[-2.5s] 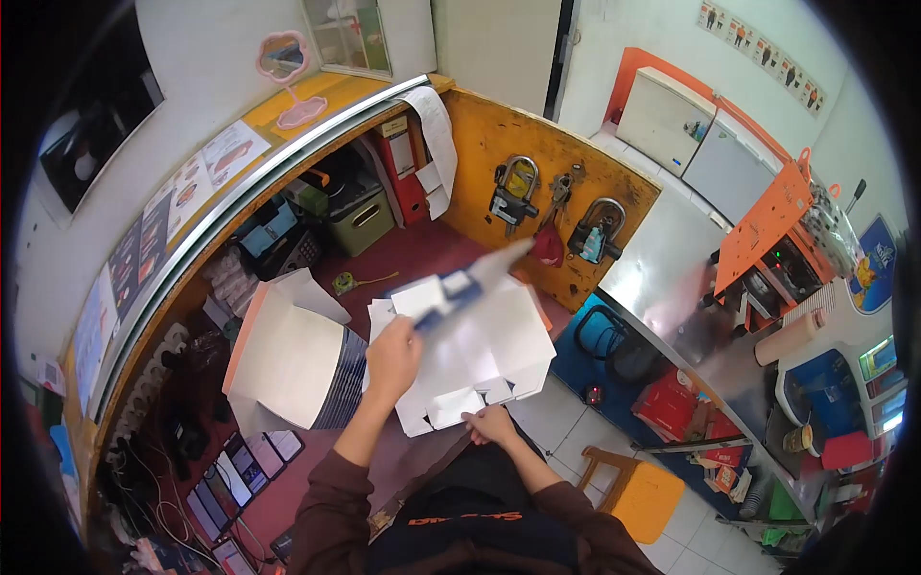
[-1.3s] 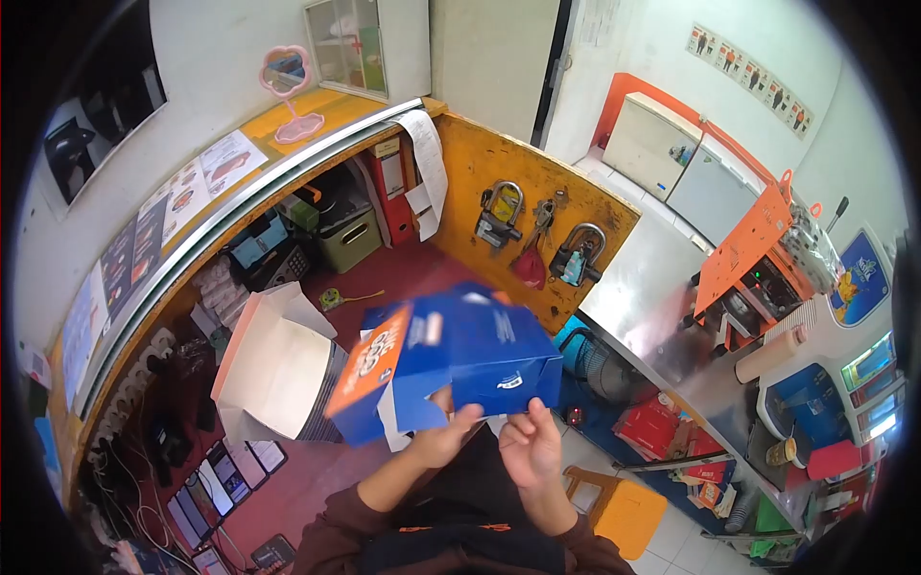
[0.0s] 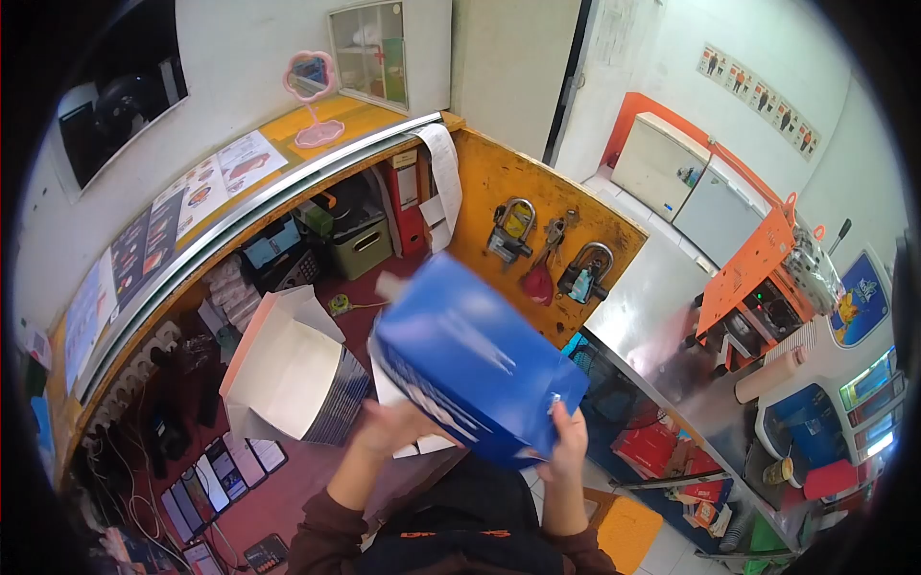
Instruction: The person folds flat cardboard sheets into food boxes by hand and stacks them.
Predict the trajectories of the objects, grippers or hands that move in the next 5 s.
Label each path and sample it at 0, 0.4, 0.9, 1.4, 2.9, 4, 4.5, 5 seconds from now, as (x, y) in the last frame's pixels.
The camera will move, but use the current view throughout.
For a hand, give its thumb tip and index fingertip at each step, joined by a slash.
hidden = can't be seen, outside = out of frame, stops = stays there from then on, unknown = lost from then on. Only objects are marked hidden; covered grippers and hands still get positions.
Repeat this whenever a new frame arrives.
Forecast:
blue and orange cardboard food box: (478, 359) (539, 356) (464, 300) (441, 331) (542, 401) (245, 427) (230, 442) (262, 394)
stack of nested folded boxes: (299, 374) (299, 374) (299, 374) (299, 374) (299, 374) (278, 406) (249, 427) (278, 407)
left hand: (367, 401)/(449, 384) (497, 474)/(482, 393) (462, 424)/(452, 404) (431, 416)/(417, 392) (480, 430)/(480, 426) (300, 467)/(299, 460) (284, 460)/(277, 452) (335, 450)/(290, 426)
right hand: (559, 407)/(543, 393) (509, 424)/(534, 396) (543, 399)/(543, 383) (541, 402)/(540, 410) (494, 474)/(502, 460) (301, 449)/(312, 434) (269, 461)/(261, 454) (275, 321)/(285, 306)

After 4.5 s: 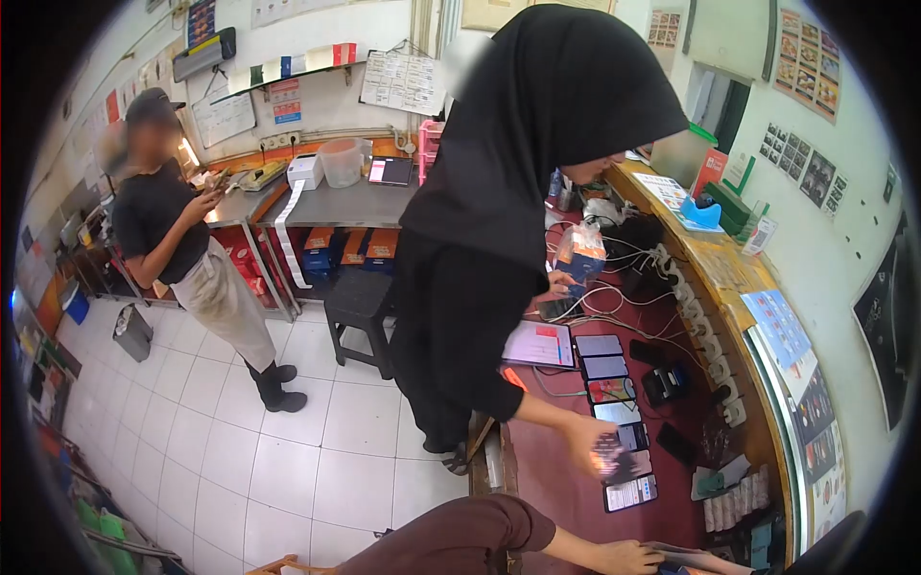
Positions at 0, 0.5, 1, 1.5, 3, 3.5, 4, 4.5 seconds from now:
blue and orange cardboard food box: (698, 562) outside outside stops
stack of nested folded boxes: (691, 568) outside outside outside stops
left hand: (648, 574)/(656, 572) outside outside outside outside unknown
right hand: (661, 574)/(667, 565) outside outside outside outside unknown

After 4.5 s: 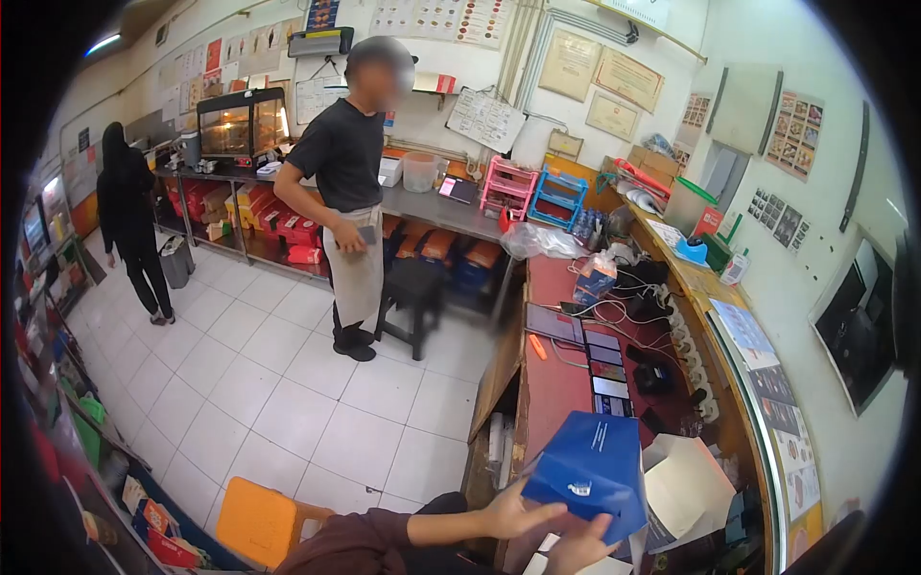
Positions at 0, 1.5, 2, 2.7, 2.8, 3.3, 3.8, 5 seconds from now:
blue and orange cardboard food box: (590, 471) outside outside (684, 439) (688, 439) (682, 446) (679, 448) (668, 442)
stack of nested folded boxes: (682, 503) (682, 503) (666, 518) (624, 485) (626, 486) (644, 470) (658, 463) (678, 450)
left hand: (554, 510)/(563, 472) (628, 572)/(646, 541) (645, 484)/(653, 485) (584, 489)/(586, 487) (593, 488)/(596, 487) (602, 490)/(610, 491) (600, 493)/(610, 492) (605, 489)/(614, 454)
right hand: (602, 515)/(610, 505) (617, 571)/(635, 568) outside (620, 493)/(627, 491) (625, 489)/(635, 488) (617, 481)/(622, 483) (618, 459)/(626, 462) (681, 452)/(677, 465)

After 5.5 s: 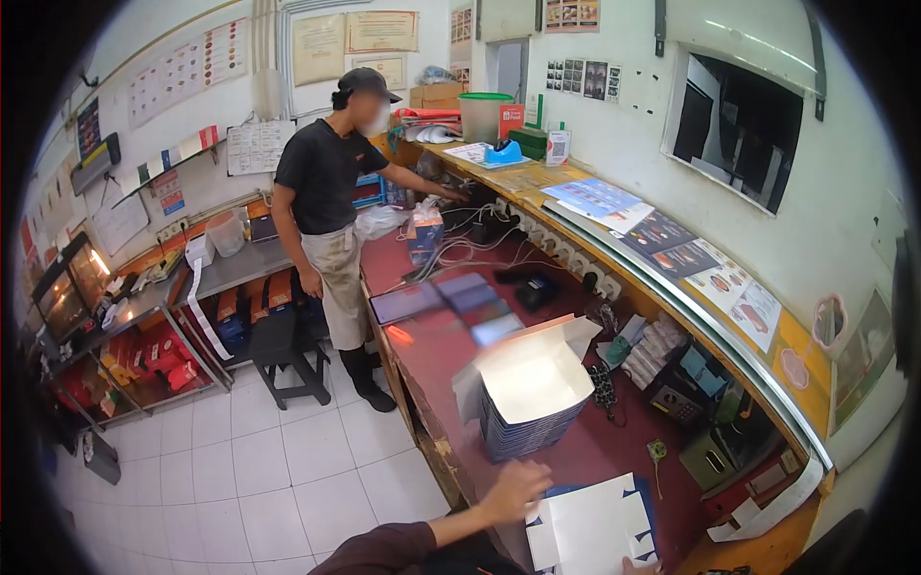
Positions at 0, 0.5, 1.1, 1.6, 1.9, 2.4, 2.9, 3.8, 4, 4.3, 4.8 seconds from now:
blue and orange cardboard food box: (590, 529) (600, 521) (609, 507) (636, 515) (672, 459) (532, 538) (525, 524) (559, 564) (501, 543) (500, 537) (496, 527)
left hand: (539, 496)/(544, 470) (544, 516)/(537, 505) (555, 552)/(572, 535) (591, 517)/(590, 510) (591, 515)/(597, 510) (559, 550)/(558, 534) (437, 525)/(504, 503) (465, 515)/(504, 486) (465, 546)/(512, 513) unknown
right hand: (640, 560)/(663, 560) (659, 517)/(668, 509) (592, 549)/(598, 542) (542, 561)/(549, 545) (544, 571)/(536, 558) (627, 559)/(641, 550) (606, 559)/(607, 546) (629, 542)/(625, 526) (575, 547)/(588, 528) unknown

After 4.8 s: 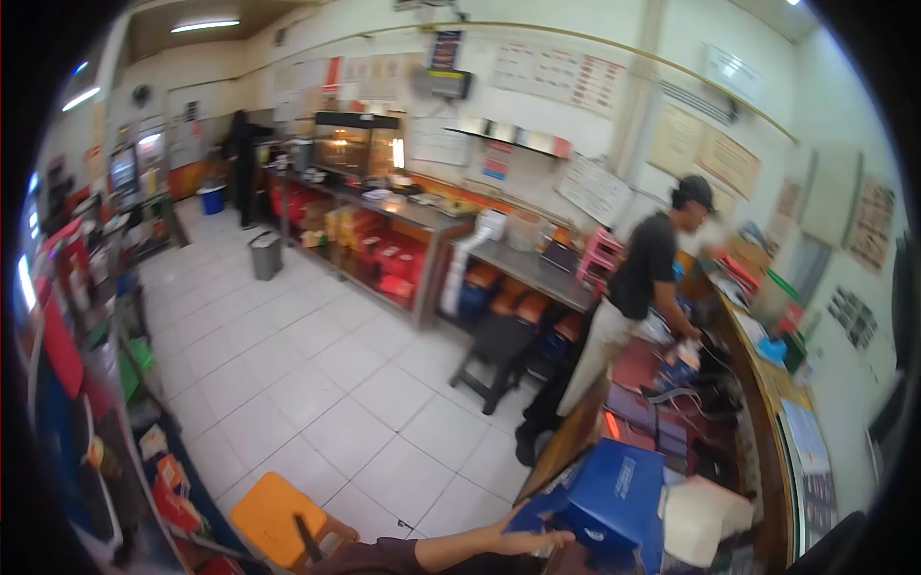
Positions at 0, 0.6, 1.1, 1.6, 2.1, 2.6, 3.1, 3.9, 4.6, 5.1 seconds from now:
blue and orange cardboard food box: (696, 563) (701, 553) outside (703, 574) (723, 508) (728, 505) (725, 513) (699, 517) (722, 527) (722, 527)
stack of nested folded boxes: (691, 535) (691, 535) (691, 535) (691, 535) (691, 535) (691, 535) (701, 531) (691, 531) (734, 555) (734, 555)

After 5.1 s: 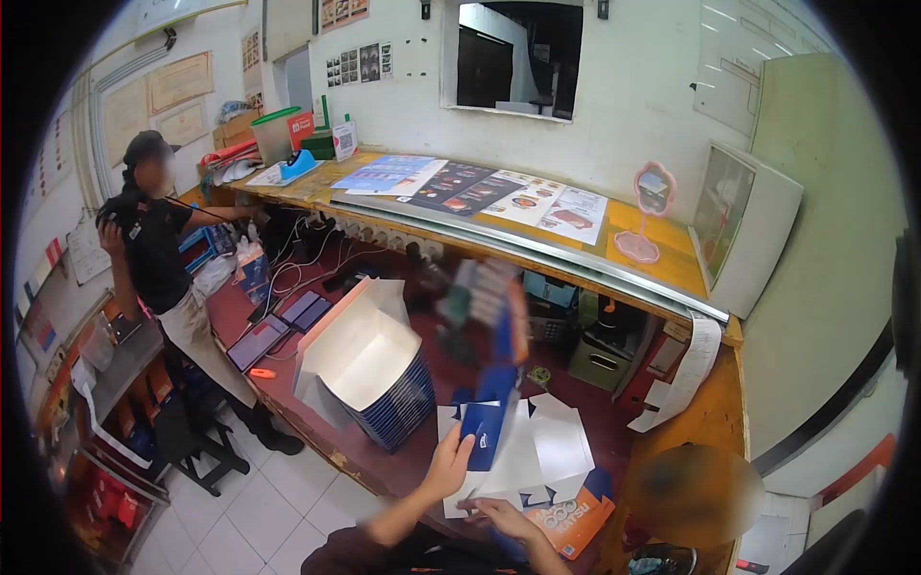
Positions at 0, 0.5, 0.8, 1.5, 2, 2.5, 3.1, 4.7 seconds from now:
blue and orange cardboard food box: (494, 395) (460, 440) (437, 421) (540, 435) (454, 461) (483, 464) (466, 429) (488, 455)
left hand: (476, 441)/(478, 432) (478, 479)/(471, 445) (477, 474)/(462, 432) (440, 454)/(459, 442) (391, 473)/(399, 455) (453, 477)/(458, 466) (449, 483)/(452, 470) (436, 477)/(408, 454)
right hand: (477, 504)/(467, 503) (569, 468)/(570, 464) (535, 467)/(534, 455) (471, 500)/(497, 471) (518, 473)/(510, 469) (500, 479)/(509, 457) (478, 472)/(487, 457) (464, 453)/(473, 432)

